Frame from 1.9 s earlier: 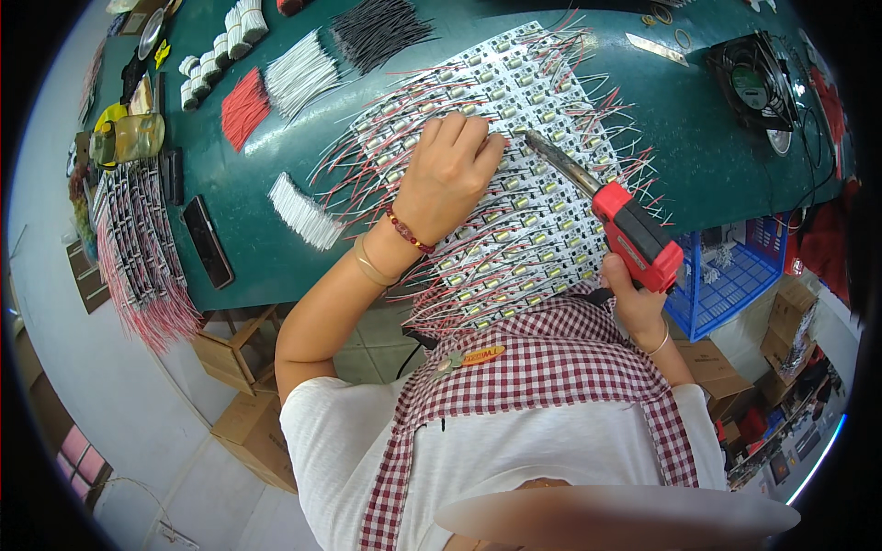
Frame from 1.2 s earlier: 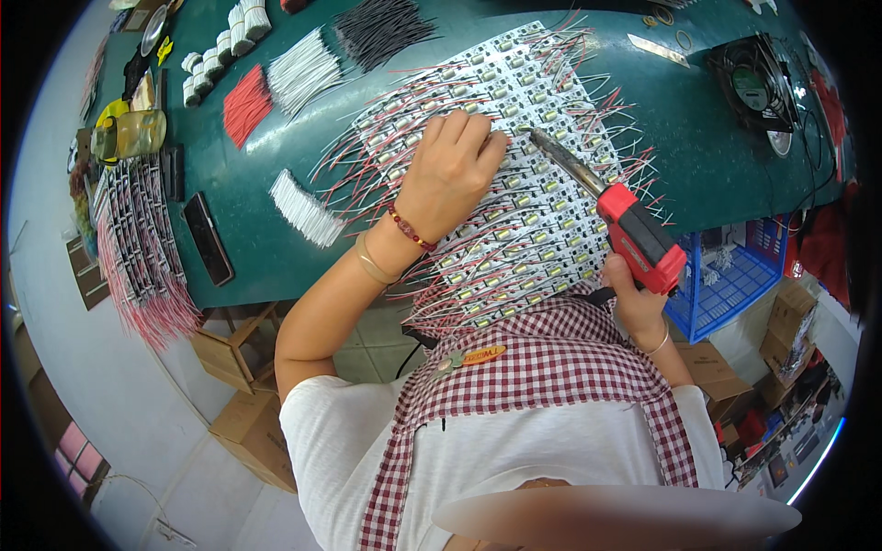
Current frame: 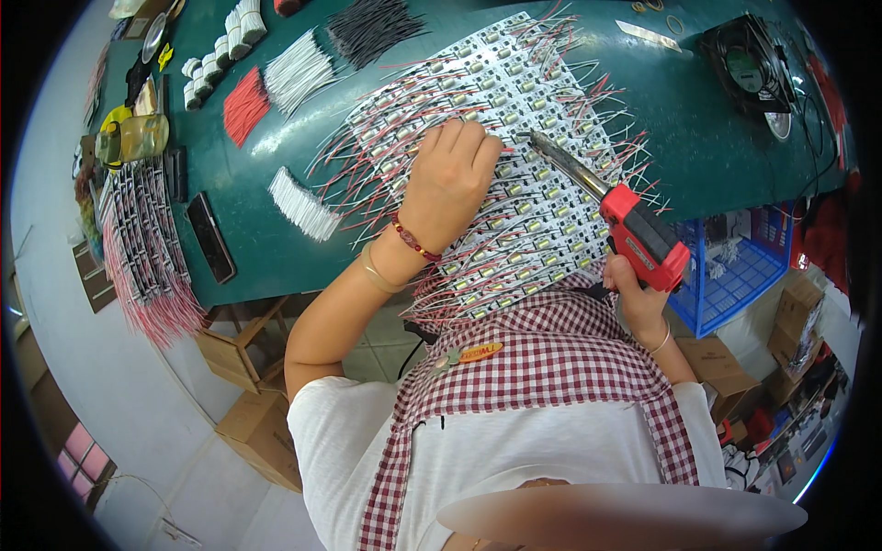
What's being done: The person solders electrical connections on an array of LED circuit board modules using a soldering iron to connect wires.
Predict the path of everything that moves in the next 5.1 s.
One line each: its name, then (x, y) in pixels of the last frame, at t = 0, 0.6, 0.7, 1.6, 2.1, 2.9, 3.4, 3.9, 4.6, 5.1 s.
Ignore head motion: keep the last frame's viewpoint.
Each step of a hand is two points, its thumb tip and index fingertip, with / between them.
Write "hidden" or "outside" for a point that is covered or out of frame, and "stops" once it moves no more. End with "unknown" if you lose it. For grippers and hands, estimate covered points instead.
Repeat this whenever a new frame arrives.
red soldering gun: (627, 218) (623, 166) (622, 164) (581, 179) (589, 169) (574, 176) (601, 164) (597, 176) (647, 203) (624, 216)
small bunch of red wires: (503, 150) (561, 237) (567, 239) (558, 235) (561, 231) (559, 232) (571, 243) (543, 199) (502, 143) (507, 142)
left hand: (484, 156)/(493, 151) (555, 237)/(563, 231) (561, 241)/(564, 234) (561, 245)/(556, 239) (556, 240)/(563, 235) (551, 238)/(554, 228) (565, 247)/(568, 240) (565, 246)/(565, 237) (477, 157)/(491, 146) (486, 156)/(502, 142)
right hand: (605, 263)/(613, 234) (593, 236)/(604, 195) (584, 241)/(596, 217) (566, 246)/(586, 199) (569, 237)/(590, 198) (566, 242)/(594, 194) (581, 236)/(587, 230) (574, 248)/(588, 226) (637, 249)/(630, 220) (607, 262)/(610, 240)

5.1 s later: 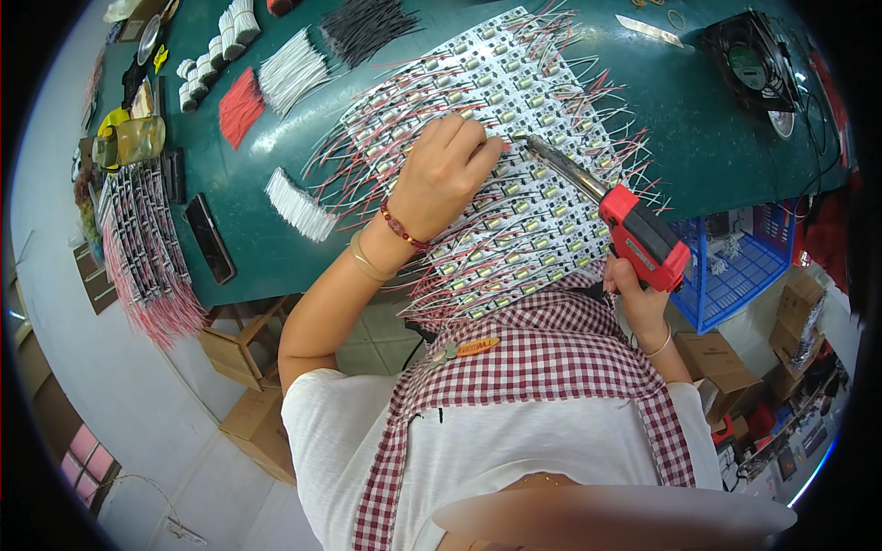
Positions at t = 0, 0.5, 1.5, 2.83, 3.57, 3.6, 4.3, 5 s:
red soldering gun: (626, 218) (627, 225) (637, 230) (625, 244) (632, 244) (632, 245) (631, 262) (630, 263)
left hand: (484, 158)/(500, 143) (486, 161)/(494, 148) (488, 162)/(495, 148) (497, 180)/(515, 162) (497, 178)/(510, 162) (498, 179)/(509, 162) (501, 196)/(522, 179) (499, 192)/(522, 178)
right hand: (608, 265)/(612, 242) (603, 272)/(608, 249) (615, 273)/(610, 263) (606, 283)/(607, 265) (609, 285)/(607, 264) (609, 285)/(608, 261) (609, 301)/(607, 283) (609, 302)/(607, 283)

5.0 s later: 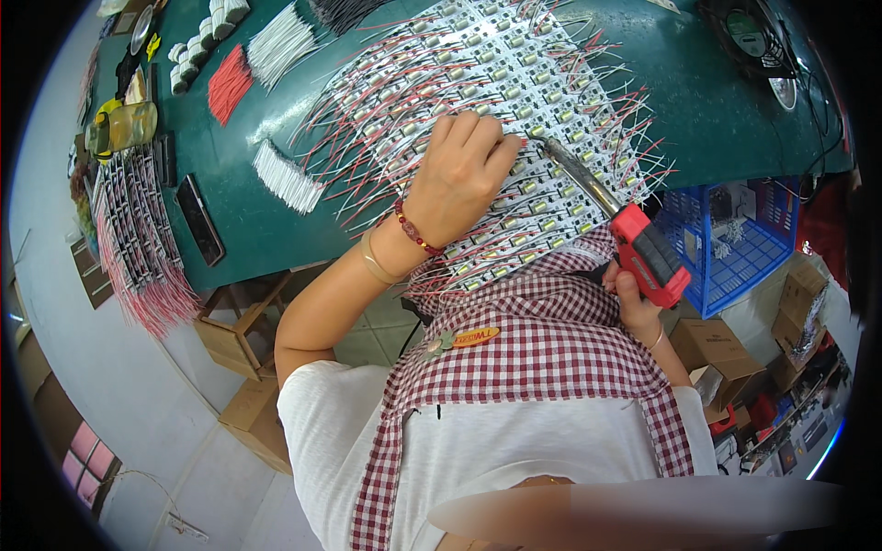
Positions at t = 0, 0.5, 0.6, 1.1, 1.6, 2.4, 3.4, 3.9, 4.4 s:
red soldering gun: (635, 234) (640, 234) (640, 235) (641, 247) (633, 251) (645, 261) stops
left hand: (493, 156)/(518, 141) (497, 155)/(518, 142) (498, 156)/(515, 143) (505, 175)/(524, 159) (503, 173)/(530, 161) (507, 188)/(530, 174) stops
right hand: (615, 276)/(612, 256) (618, 278)/(617, 252) (617, 279)/(619, 246) (618, 285)/(613, 277) (610, 285)/(608, 274) (621, 294)/(615, 282) (608, 301)/(610, 288) stops

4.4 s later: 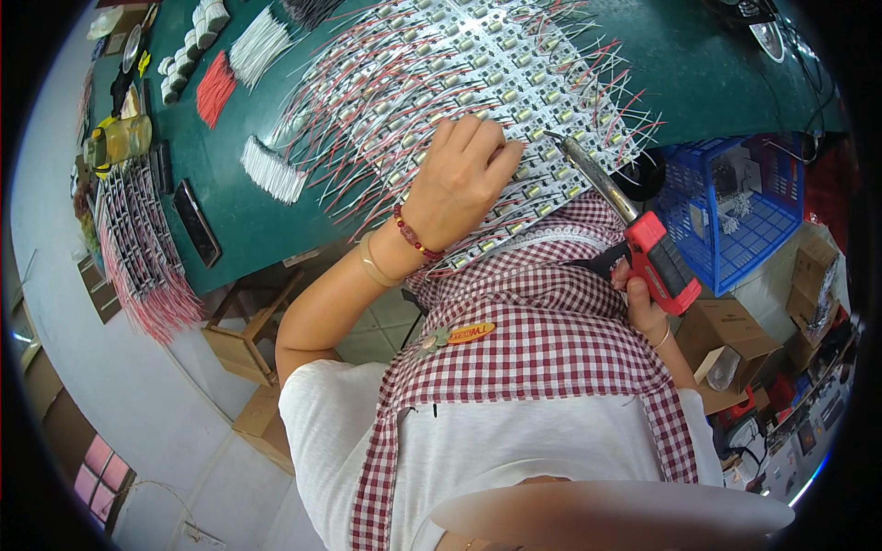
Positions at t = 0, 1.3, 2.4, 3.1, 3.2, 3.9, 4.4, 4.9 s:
red soldering gun: (649, 241) (641, 253) (644, 257) (635, 255) (642, 257) (648, 264) stops
left hand: (497, 161)/(520, 148) (501, 178)/(526, 161) (504, 177)/(530, 162) (503, 176)/(528, 161) (504, 176)/(528, 161) (486, 175)/(511, 162) (512, 185)/(534, 176) (514, 182)/(535, 174)
right hand: (618, 281)/(620, 264) (616, 289)/(616, 277) (616, 291)/(617, 280) (612, 289)/(614, 279) (616, 289)/(616, 280) (621, 298)/(621, 289) stops

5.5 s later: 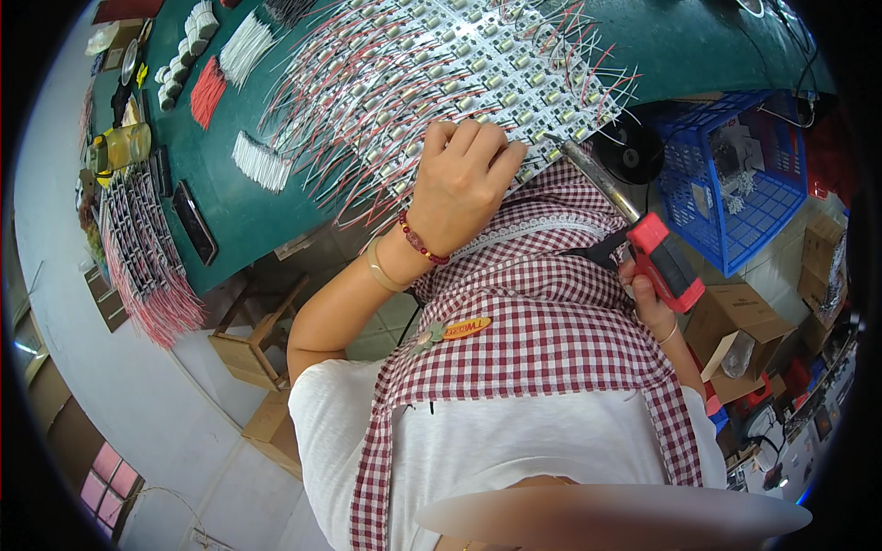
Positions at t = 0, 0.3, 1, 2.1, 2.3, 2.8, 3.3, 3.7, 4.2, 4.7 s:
red soldering gun: (652, 242) (665, 229) (689, 166) (688, 149) (685, 149) (666, 133) (672, 149) (668, 221) (653, 224) (656, 225)
left hand: (498, 161)/(519, 148) (498, 159)/(518, 147) (212, 74)/(211, 71) (207, 89)/(204, 88) (209, 88)/(207, 84) (225, 91)/(227, 83) (504, 164)/(524, 146) stops
right hand: (625, 278)/(625, 268) (633, 266)/(630, 255) (675, 212)/(656, 167) (701, 177)/(653, 151) (695, 180)/(644, 149) (693, 171)/(626, 149) (683, 184)/(639, 160) (661, 259)/(641, 233) (636, 259)/(628, 242) (644, 260)/(630, 238)

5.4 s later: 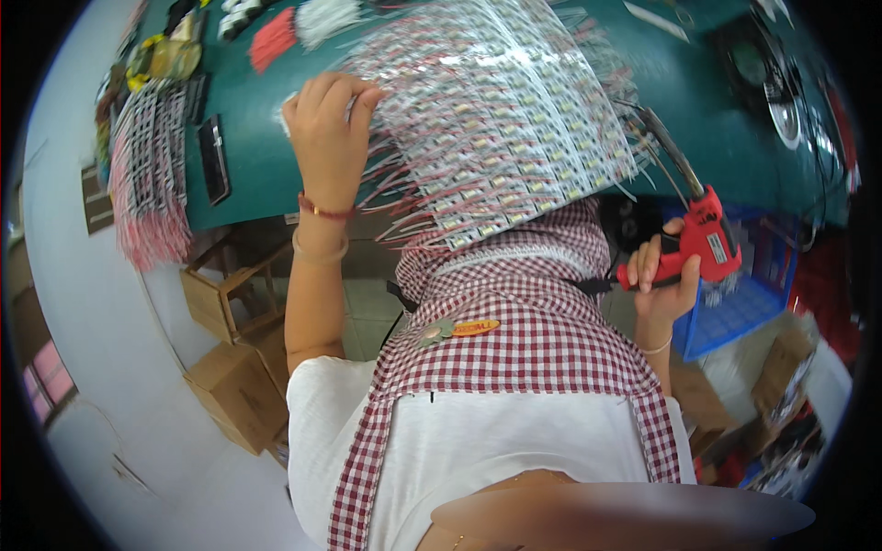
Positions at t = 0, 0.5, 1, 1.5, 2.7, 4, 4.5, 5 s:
red soldering gun: (704, 230) (738, 200) (734, 172) (733, 102) (722, 141) (743, 144) (748, 145) (751, 144)
bunch of short white wires: (304, 129) (304, 129) (304, 129) (304, 129) (294, 120) (288, 105) (277, 107) (279, 118)
left hand: (376, 90)/(367, 93) (280, 37)/(276, 39) (268, 37)/(265, 38) (534, 263)/(561, 197) (304, 138)/(269, 95) (297, 124)/(287, 86) (282, 124)/(272, 86) (288, 128)/(268, 87)
right hand: (702, 258)/(666, 223) (742, 230)/(701, 196) (741, 202)/(698, 174) (739, 130)/(697, 98) (726, 171)/(689, 144) (745, 167)/(712, 136) (749, 168)/(717, 137) (754, 170)/(724, 139)

